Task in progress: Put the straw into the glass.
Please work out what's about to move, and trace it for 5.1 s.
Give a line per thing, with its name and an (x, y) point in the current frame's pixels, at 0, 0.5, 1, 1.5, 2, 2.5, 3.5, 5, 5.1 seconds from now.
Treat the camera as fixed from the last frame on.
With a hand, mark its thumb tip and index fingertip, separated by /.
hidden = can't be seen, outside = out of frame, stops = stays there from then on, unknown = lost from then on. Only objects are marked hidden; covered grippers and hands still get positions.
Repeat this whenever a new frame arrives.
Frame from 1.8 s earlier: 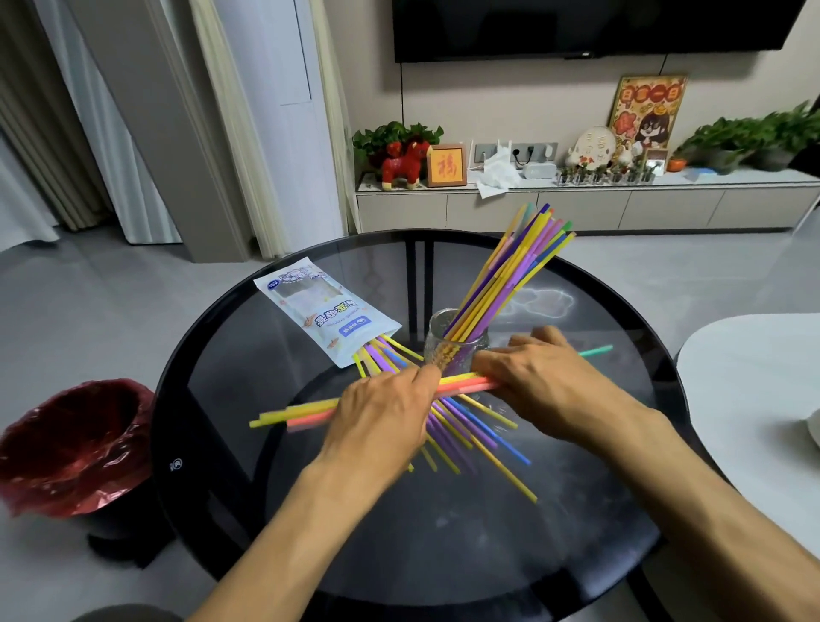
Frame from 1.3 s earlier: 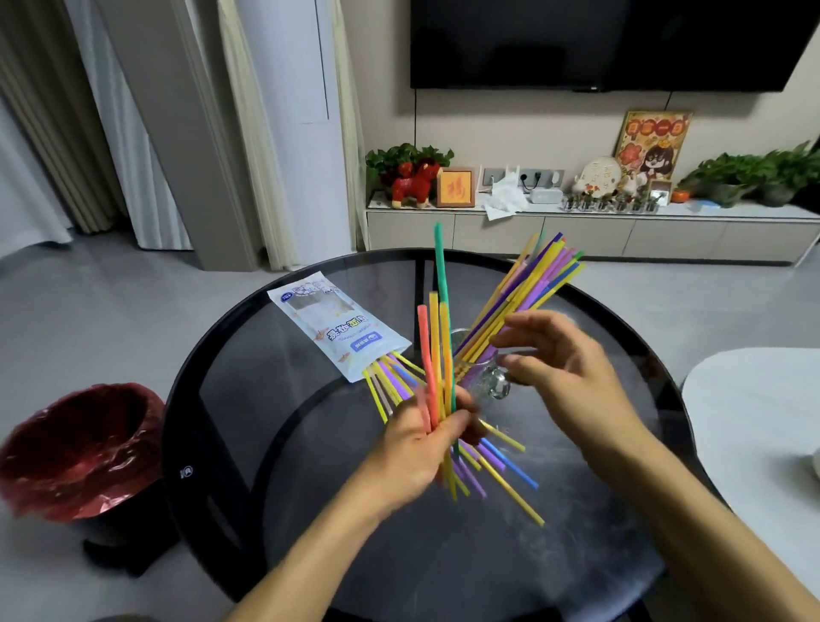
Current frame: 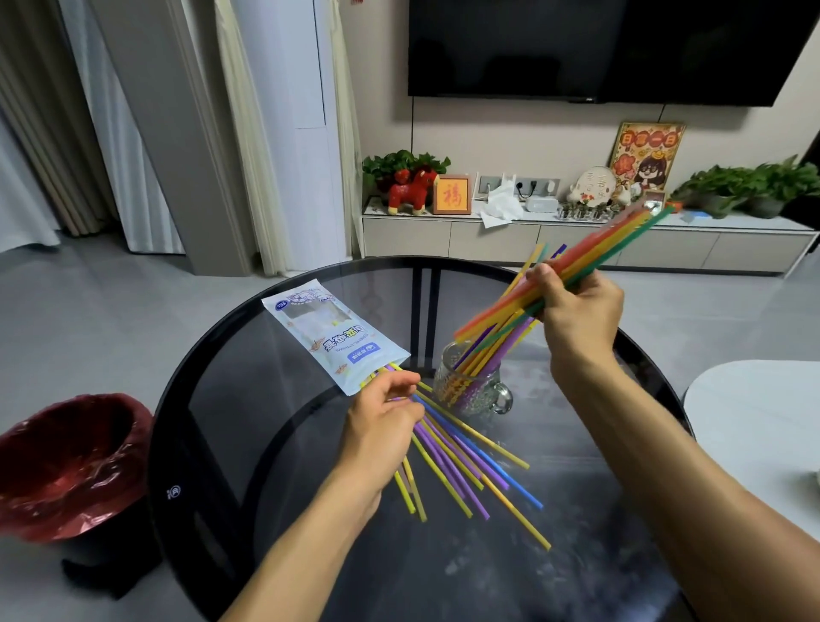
bunch of red, yellow and green straws: (560, 272) (506, 325) (540, 347) stops
bunch of purple, yellow and blue straws: (464, 446) (464, 446) (464, 446) (444, 428) (464, 427) (454, 432) (527, 415) (426, 389) (432, 379)
left hand: (416, 409)/(425, 379) (417, 410)/(428, 386) (410, 463)/(409, 438) (427, 469)/(438, 438) (434, 471)/(442, 437) (434, 475)/(441, 438) (430, 453)/(435, 424) (444, 399)/(458, 403) (450, 400)/(454, 407)
right hand: (540, 264)/(538, 275) (500, 308)/(503, 322) (463, 459)/(496, 459) (461, 447)/(468, 430) (487, 436)/(481, 424) (474, 439)/(474, 426) (570, 422)/(561, 425) (440, 391)/(436, 353) (435, 390)/(428, 348)

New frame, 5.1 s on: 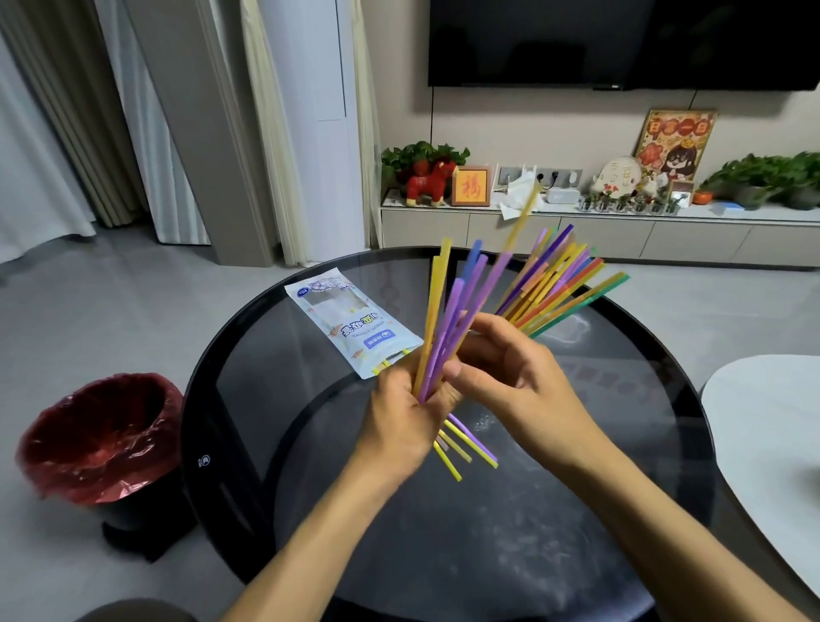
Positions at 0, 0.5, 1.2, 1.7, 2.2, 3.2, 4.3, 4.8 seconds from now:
bunch of purple, yellow and blue straws: (439, 344) (453, 370) (516, 337) (541, 282) (518, 308) (532, 307) (540, 283) (540, 283)
bunch of yellow straws with a purple one: (454, 440) (454, 440) (454, 440) (454, 440) (454, 440) (454, 440) (401, 414) (477, 442)
left hand: (460, 379)/(464, 385) (442, 434)/(469, 443) (449, 431)/(445, 410) (437, 406)/(433, 386) (437, 400)/(435, 387) (511, 378)/(469, 322) (370, 414)/(397, 382) (362, 403)/(364, 355)
right hand: (446, 366)/(440, 328) (434, 376)/(428, 380) (516, 318)/(505, 329) (533, 271)/(529, 287) (510, 280)/(520, 320) (481, 321)/(500, 314) (394, 396)/(408, 375) (468, 425)/(463, 419)

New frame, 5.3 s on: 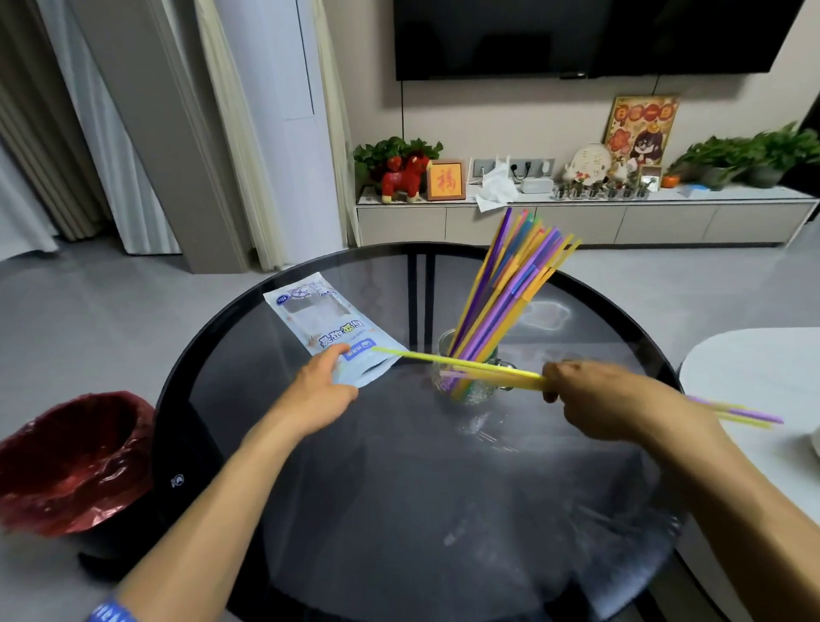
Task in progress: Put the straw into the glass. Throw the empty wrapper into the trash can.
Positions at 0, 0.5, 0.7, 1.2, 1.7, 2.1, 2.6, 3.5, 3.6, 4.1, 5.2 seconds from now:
bunch of yellow straws with a purple one: (564, 383) (460, 394) (446, 359) (393, 322) (381, 322) (400, 350) (415, 353) (494, 307) (555, 261) (497, 300) (487, 292)
light blue plastic straw wrapper: (332, 328) (332, 328) (332, 328) (332, 328) (332, 328) (332, 328) (332, 328) (332, 328) (332, 328) (332, 328) (265, 363)
left hand: (349, 387)/(350, 346) (436, 399)/(439, 387) (424, 375)/(424, 390) (434, 339)/(443, 334) (426, 325)/(438, 318) (428, 371)/(445, 365) (439, 373)/(454, 378) (455, 389)/(438, 356) (441, 377)/(424, 345) (452, 391)/(454, 344) (321, 426)/(321, 360)
right hand: (562, 392)/(540, 391) (483, 395)/(463, 392) (506, 329)/(484, 286) (474, 331)/(478, 275) (425, 361)/(421, 311) (435, 365)/(426, 300) (434, 357)/(423, 300) (485, 300)/(486, 299) (534, 262)/(533, 260) (479, 289)/(489, 307) (356, 377)/(345, 363)

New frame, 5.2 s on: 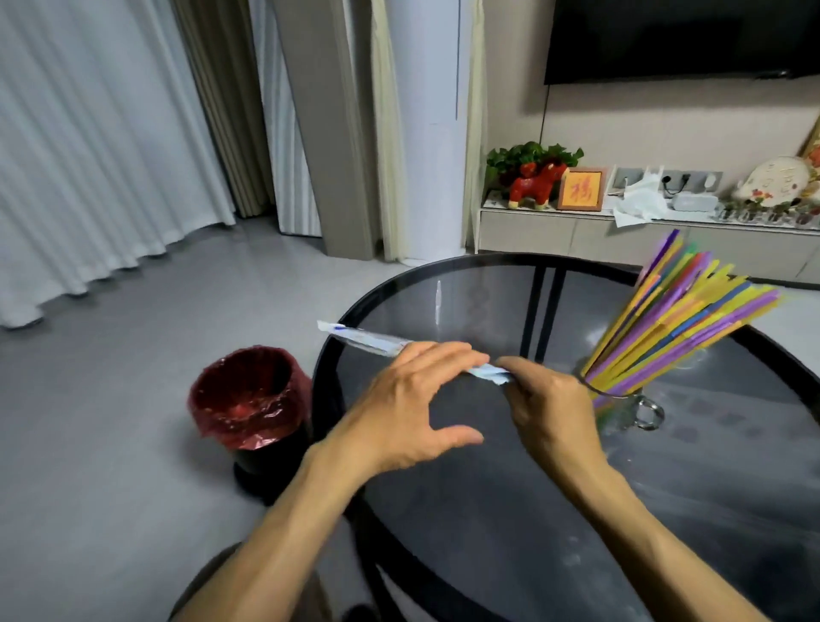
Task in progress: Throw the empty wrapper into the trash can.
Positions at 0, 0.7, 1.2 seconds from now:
light blue plastic straw wrapper: (410, 350) (203, 302) (226, 370)
left hand: (473, 419)/(480, 362) (180, 315)/(185, 326) (228, 394)/(224, 390)
right hand: (505, 383)/(493, 367) (400, 463)/(412, 464) (396, 473)/(404, 451)

